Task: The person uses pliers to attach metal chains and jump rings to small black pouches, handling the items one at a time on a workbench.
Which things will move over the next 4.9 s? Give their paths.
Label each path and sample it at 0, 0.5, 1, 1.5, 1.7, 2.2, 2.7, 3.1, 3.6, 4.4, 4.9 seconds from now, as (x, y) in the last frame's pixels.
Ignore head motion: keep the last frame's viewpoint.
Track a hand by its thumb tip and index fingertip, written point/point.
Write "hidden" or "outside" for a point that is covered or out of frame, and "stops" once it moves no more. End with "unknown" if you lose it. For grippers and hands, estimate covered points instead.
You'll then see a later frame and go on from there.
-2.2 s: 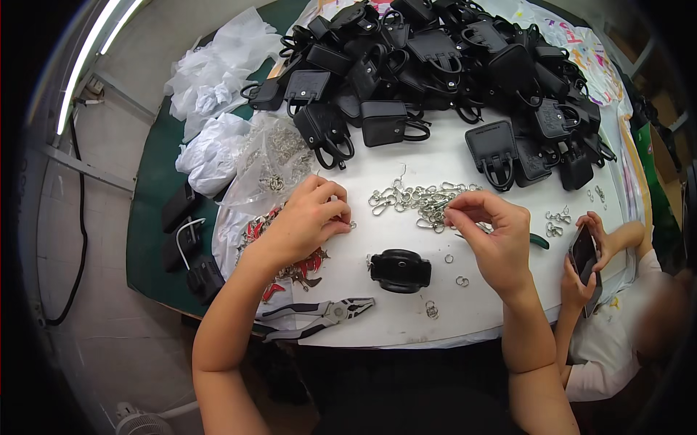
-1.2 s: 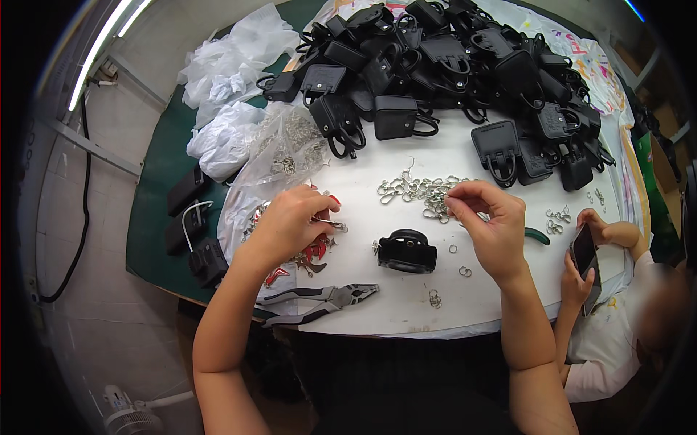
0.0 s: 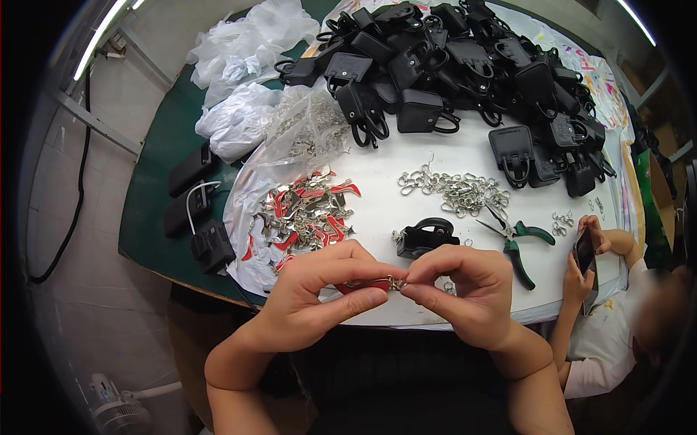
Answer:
small black pouch with handles: (427, 238) (427, 238) (427, 238) (436, 239) (433, 249) (424, 298) (425, 302) stops
red high-heel charm with chain: (368, 285) (384, 291) (403, 301) hidden hidden hidden hidden hidden hidden (445, 266) hidden
metal jump ring: (401, 284) (416, 271) (431, 277) (439, 281) (441, 282) (447, 285) (439, 283) (441, 283) (441, 282) (439, 278) (439, 274)
left hand: (381, 299)/(401, 274) (404, 307)/(412, 294) (385, 298)/(397, 289) (449, 287)/(438, 244) (439, 269)/(415, 251) (421, 269)/(434, 255) (431, 287)/(435, 262) (432, 291)/(431, 260) (435, 295)/(433, 265) (427, 284)/(431, 266) (429, 286)/(433, 270)
right hand: (407, 290)/(407, 278) (426, 278)/(418, 262) (432, 290)/(435, 271) (476, 210)/(473, 204) (452, 231)/(450, 223) (451, 294)/(452, 282) (438, 288)/(442, 274) stops

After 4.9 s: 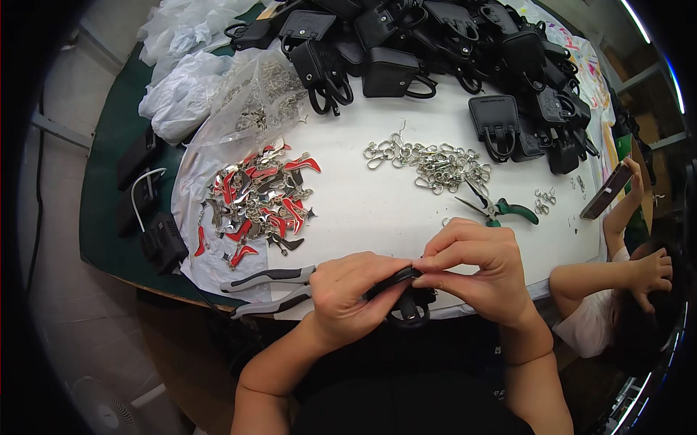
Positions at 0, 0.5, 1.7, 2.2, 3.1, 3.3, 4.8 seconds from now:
small black pouch with handles: (407, 298) (408, 296) (415, 274) (398, 286) (389, 285) (388, 285) (358, 303)
metal jump ring: (418, 264) (418, 260) (438, 292) (432, 303) (414, 320) (411, 321) (387, 327)
grey-handled combination pliers: (285, 289) (285, 289) (285, 289) (307, 276) (332, 316) (328, 317) (291, 324)
green-handled needle-nose pliers: (495, 211) (495, 211) (495, 211) (495, 211) (495, 211) (495, 211) (469, 321)
left hand: (406, 276)/(411, 260) (409, 273)/(403, 257) (425, 332)/(422, 299) (298, 302)/(280, 293) (306, 343)/(284, 317) (289, 346)/(278, 316) (292, 341)/(272, 294)
right hand: (418, 280)/(418, 265) (414, 270)/(415, 251) (436, 293)/(449, 285) (435, 301)/(442, 293) (414, 318)/(426, 308) (413, 323)/(421, 312) (476, 343)/(488, 277)

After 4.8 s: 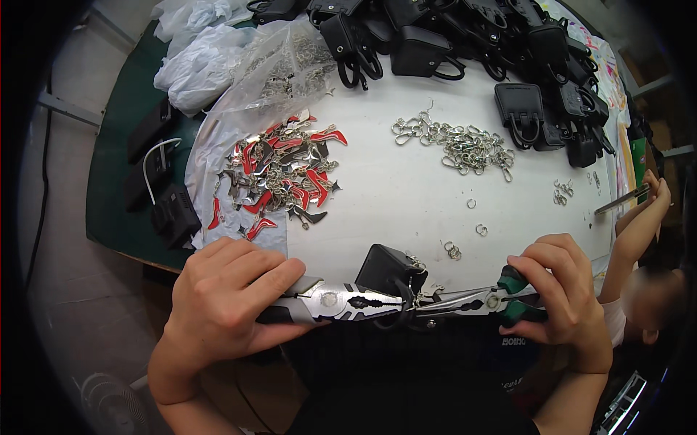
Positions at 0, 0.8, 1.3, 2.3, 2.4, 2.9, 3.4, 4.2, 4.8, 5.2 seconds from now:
small black pouch with handles: (389, 277) (378, 273) (384, 273) (430, 303) (435, 311) (429, 336) (428, 347) (434, 372) (236, 348) (253, 364)
red high-heel charm with chain: (429, 294) (427, 286) hidden hidden hidden hidden hidden hidden (248, 306) (274, 315)
grey-handled combination pliers: (314, 300) (312, 306) (316, 295) (334, 272) stops
green-handled needle-nose pliers: (499, 300) (495, 308) (496, 298) (521, 222) (505, 223) (498, 225) stops
left hand: (310, 320)/(293, 268) (308, 315)/(288, 265) (305, 307)/(286, 256) (431, 365)/(440, 227) (425, 374)/(443, 222) (429, 408)/(444, 246) (429, 415)/(435, 254) (420, 434)/(430, 267) (253, 380)/(211, 307) (270, 388)/(247, 329)
right hand: (497, 327)/(515, 257) (490, 343)/(502, 273) (493, 334)/(506, 268) (521, 245)/(530, 212) (512, 242)/(523, 208) (440, 307)/(426, 285) (444, 324)/(425, 305) (452, 337)/(435, 322) (479, 216)/(470, 206) (466, 221)/(470, 214)

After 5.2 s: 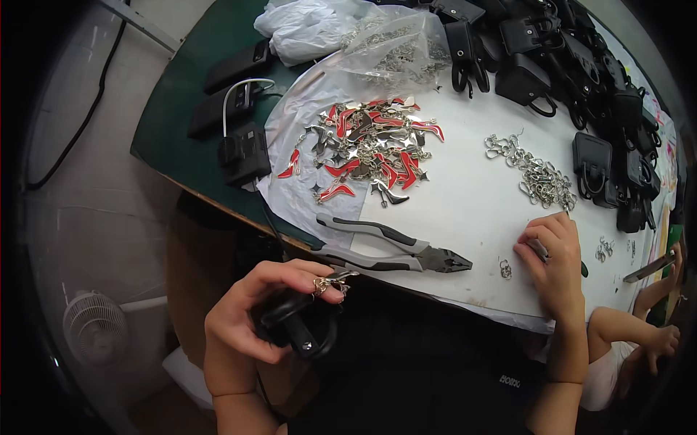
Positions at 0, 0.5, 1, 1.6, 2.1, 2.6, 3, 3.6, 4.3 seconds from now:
small black pouch with handles: (294, 323) (282, 307) (235, 304) (280, 296) (363, 307) (451, 307) (478, 266) (471, 238) (453, 318)
red high-heel charm with chain: (335, 279) (293, 248) (284, 243) (270, 234) (380, 257) (463, 218) (514, 215) (501, 227) (511, 271)
green-handled needle-nose pliers: (540, 250) (540, 250) (540, 250) (540, 250) (540, 250) (540, 250) (549, 264) (572, 279) (544, 323)
left hand: (298, 352)/(305, 285) (278, 349)/(280, 265) (223, 333)/(206, 278) (267, 348)/(264, 229) (354, 344)/(394, 231) (411, 325)/(496, 219) (455, 316)/(521, 184) (431, 298)/(545, 235) (420, 388)/(503, 228)
right hand: (522, 247)/(529, 242) (517, 234)/(522, 231) (530, 234)/(527, 225) (510, 232)/(510, 222) (507, 238)/(506, 232) (521, 250)/(528, 233) (541, 293)/(565, 253) (594, 279)/(536, 272) (544, 325)/(579, 281)

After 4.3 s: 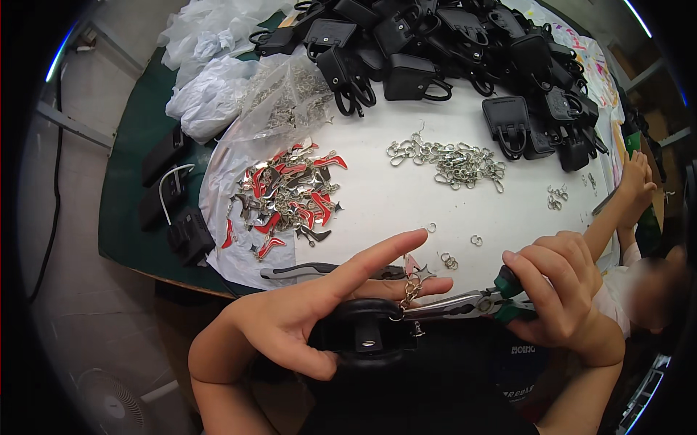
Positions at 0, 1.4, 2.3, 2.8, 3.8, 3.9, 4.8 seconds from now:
small black pouch with handles: (368, 333) (385, 256) (371, 236) (364, 236) (375, 247) (383, 252) (427, 248)
red high-heel charm with chain: (413, 275) (410, 249) hidden hidden hidden (437, 262) (444, 268)
metal jump ring: (399, 314) (414, 302) (378, 277) (380, 284) (388, 280) (403, 274) (450, 287)
grey-handled combination pliers: (325, 273) (325, 273) hidden hidden hidden (337, 282) (297, 270)
green-handled needle-nose pliers: (492, 302) (495, 286) (466, 275) (470, 283) (479, 280) (490, 276) (531, 283)
left hand: (349, 398)/(407, 234) (391, 314)/(387, 313) (374, 289)/(371, 292) (371, 291)/(364, 303) (383, 303)/(355, 292) (359, 301)/(330, 281) (300, 297)/(274, 283)
right hand: (496, 303)/(510, 252) (459, 315)/(456, 263) (455, 308)/(457, 254) (465, 302)/(476, 250) (489, 300)/(490, 244) (500, 296)/(500, 241) (542, 296)/(540, 242)

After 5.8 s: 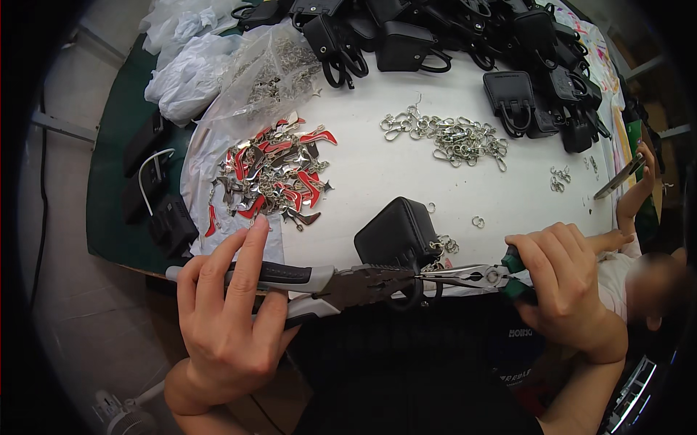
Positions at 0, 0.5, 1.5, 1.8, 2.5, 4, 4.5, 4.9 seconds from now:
small black pouch with handles: (396, 241) (402, 235) (408, 238) (407, 240) (401, 247) (400, 213) (403, 226) (404, 233)
metal jump ring: (417, 277) (418, 276) (436, 269) (437, 271) (429, 280) (427, 244) (431, 253) hidden
grey-handled combination pliers: (321, 290) (329, 280) (347, 281) (349, 281) (341, 276) (316, 267) (339, 250) (339, 250)
green-handled needle-nose pliers: (500, 276) (495, 276) (511, 270) (509, 275) (502, 264) (501, 234) (504, 246) (506, 214)
left hand: (282, 326)/(261, 299) (286, 310)/(270, 291) (300, 311)/(286, 289) (296, 317)/(284, 290) (293, 303)/(282, 275) (297, 290)/(275, 271) (364, 286)/(342, 245) (427, 275)/(418, 251)
right hand: (520, 294)/(516, 239) (513, 292)/(508, 242) (533, 297)/(531, 242) (539, 284)/(536, 244) (529, 252)/(520, 223) (522, 244)/(514, 206) (519, 259)/(512, 219) (504, 245)/(513, 201)

